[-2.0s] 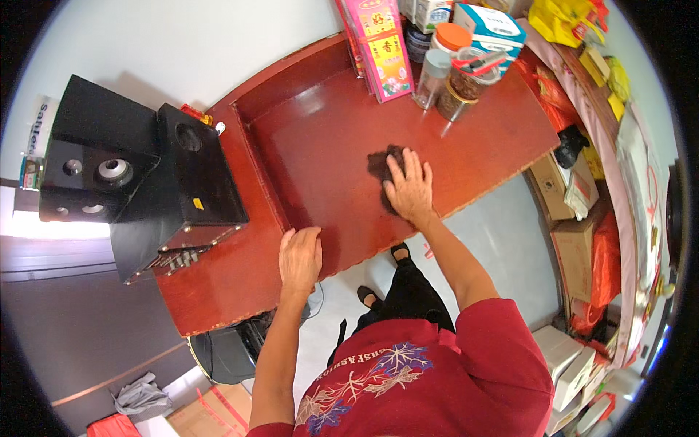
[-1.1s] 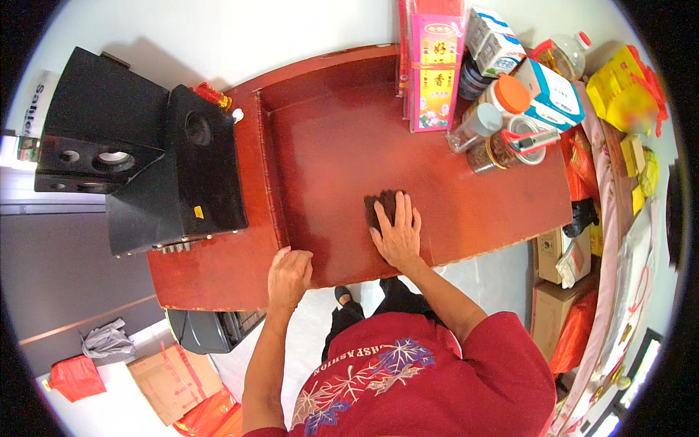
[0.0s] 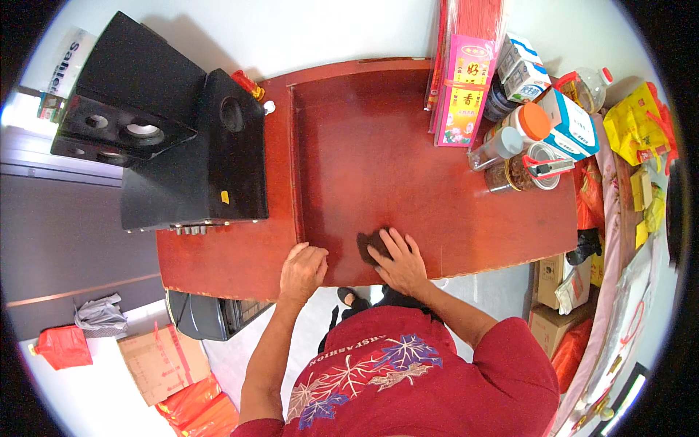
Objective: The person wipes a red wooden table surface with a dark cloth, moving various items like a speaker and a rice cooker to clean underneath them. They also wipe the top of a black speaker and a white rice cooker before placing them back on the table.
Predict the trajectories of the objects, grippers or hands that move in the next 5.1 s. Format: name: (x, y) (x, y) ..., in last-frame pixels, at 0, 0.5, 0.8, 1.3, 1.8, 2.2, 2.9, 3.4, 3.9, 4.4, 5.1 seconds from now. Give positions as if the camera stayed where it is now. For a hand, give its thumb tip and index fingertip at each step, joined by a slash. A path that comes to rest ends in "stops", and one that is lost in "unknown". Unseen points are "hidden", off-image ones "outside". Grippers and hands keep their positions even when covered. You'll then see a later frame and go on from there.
dark brown cloth: (375, 247) (360, 162) (349, 117) (344, 255) (320, 156) (314, 119) (332, 124) (346, 129) (371, 119) (309, 134) (358, 236)
right hand: (379, 267)/(373, 249) (357, 175)/(358, 153) (340, 123)/(346, 104) (347, 275)/(338, 256) (316, 169)/(313, 149) (314, 134)/(308, 114) (322, 282)/(314, 268) (340, 135)/(347, 115) (359, 127)/(373, 110) (309, 148)/(309, 137) (363, 248)/(360, 231)

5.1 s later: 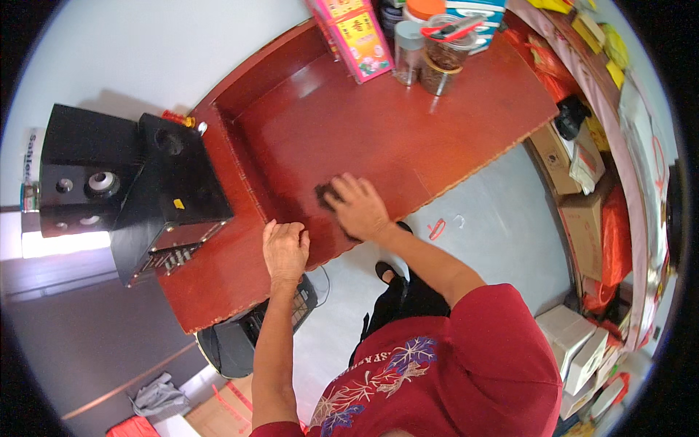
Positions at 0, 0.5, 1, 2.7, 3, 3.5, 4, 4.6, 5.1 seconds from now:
dark brown cloth: (331, 200) (474, 128) (351, 111) (498, 80) (508, 112) (476, 29) (467, 17) (529, 91) (508, 136)
left hand: (305, 232)/(301, 228) (304, 228)/(300, 226) (300, 231)/(296, 230) (447, 99)/(413, 86) (482, 117)/(472, 95) (485, 121)/(476, 98) (485, 118)/(476, 96) (482, 111)/(477, 90) (442, 166)/(431, 142)
right hand: (341, 210)/(331, 194) (465, 137)/(476, 124) (353, 125)/(352, 105) (499, 77)/(499, 65) (508, 117)/(502, 102) (473, 32)/(469, 20) (465, 24)/(460, 13) (527, 92)/(531, 79) (510, 130)/(527, 141)

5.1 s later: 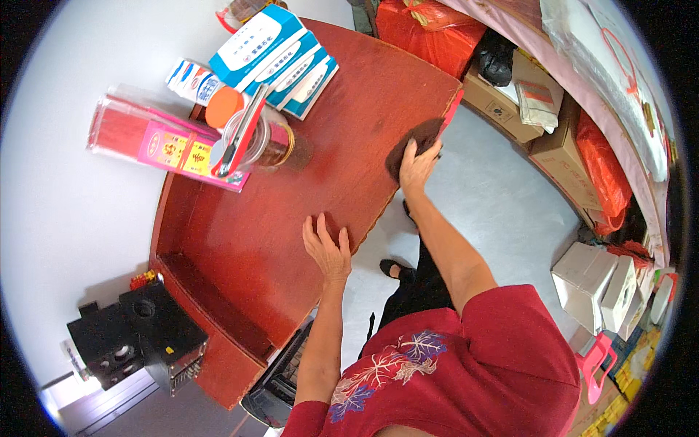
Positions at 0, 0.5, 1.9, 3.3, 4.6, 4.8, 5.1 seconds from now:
dark brown cloth: (413, 146) (337, 261) (380, 197) hidden (382, 159) (346, 228) (323, 285)
left hand: (344, 229)/(321, 214) (315, 261)/(309, 247) (388, 205)/(369, 179) (362, 242)/(336, 222) (345, 282)/(321, 292) (368, 294)/(355, 298) (403, 312)/(399, 314)
right hand: (411, 142)/(439, 138) (326, 262)/(345, 250) (391, 185)/(378, 185) (418, 149)/(394, 151) (397, 174)/(380, 160) (370, 232)/(348, 237) (344, 278)/(333, 286)

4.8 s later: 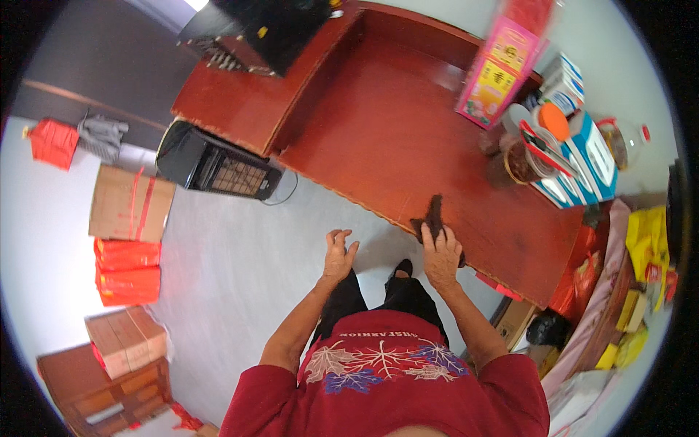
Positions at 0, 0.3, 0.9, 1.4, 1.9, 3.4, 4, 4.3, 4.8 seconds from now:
dark brown cloth: (434, 223) (366, 201) (320, 160) (331, 155) (248, 129) (212, 61) (190, 91) (221, 106) (290, 93)
left hand: (356, 246)/(348, 232) (331, 278)/(326, 273) (298, 301)/(295, 299) (281, 303)/(280, 302) (265, 253)/(264, 252) (207, 106)/(190, 98) (191, 99)/(188, 97) (223, 105)/(216, 94) (230, 106)/(216, 101)
right hand: (431, 246)/(426, 226) (379, 224)/(368, 213) (306, 180)/(299, 168) (330, 181)/(330, 175) (257, 143)/(244, 124) (210, 70)/(210, 55) (190, 110)/(188, 99) (221, 131)/(219, 115) (297, 100)/(296, 86)

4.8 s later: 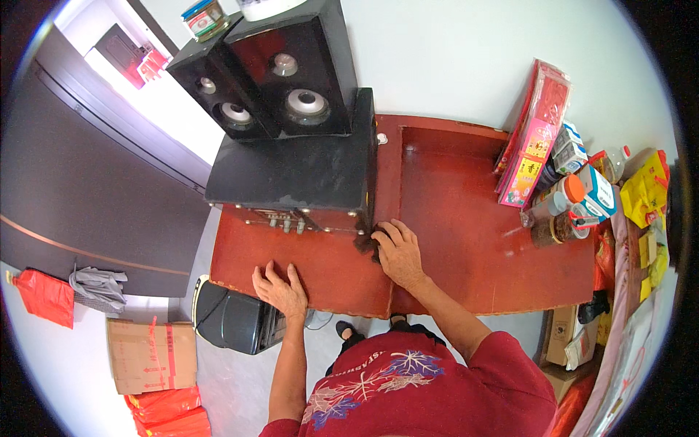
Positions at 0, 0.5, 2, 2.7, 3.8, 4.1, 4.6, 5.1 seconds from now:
dark brown cloth: (371, 244) (385, 169) (377, 256) (232, 269) (245, 256) (244, 260) (258, 257) (260, 268)
left hand: (291, 267)/(270, 263) (291, 269)/(270, 266) (261, 333)/(242, 325) (268, 402)/(260, 401) (188, 356)/(189, 353) (175, 326)/(176, 323) (169, 277)/(171, 275) (192, 212)/(195, 210)
right hand: (382, 248)/(377, 235) (391, 175)/(386, 158) (372, 266)/(374, 247) (240, 280)/(228, 271) (242, 263)/(244, 256) (241, 261)/(243, 248) (254, 252)/(266, 248) (254, 267)/(266, 264)

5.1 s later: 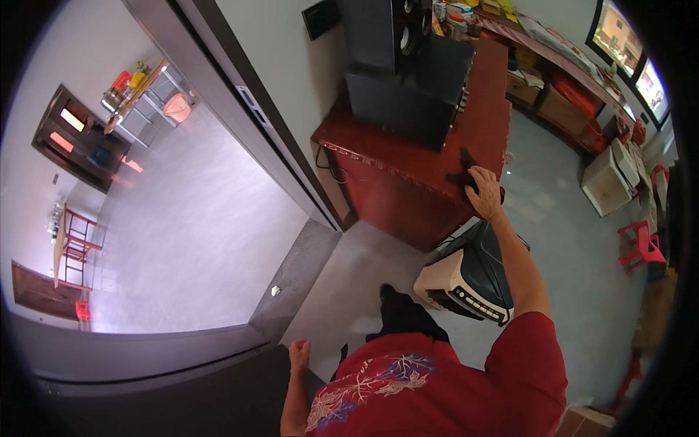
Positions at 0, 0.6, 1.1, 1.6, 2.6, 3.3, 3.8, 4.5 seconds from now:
dark brown cloth: (470, 177) (390, 160) (344, 148) (357, 112) (328, 146) (371, 160) (350, 135) (353, 118)
left hand: (310, 343)/(307, 342) (324, 262)/(322, 260) (322, 151)/(331, 154) (323, 136)/(339, 152) (320, 150)/(337, 163) (321, 152)/(325, 157) (317, 176)/(323, 182) (300, 185)/(306, 190)
right hand: (466, 186)/(468, 168) (386, 170)/(388, 148) (341, 151)/(344, 131) (338, 126)/(351, 115) (323, 153)/(318, 140) (370, 176)/(366, 154) (340, 140)/(351, 123) (345, 132)/(350, 125)

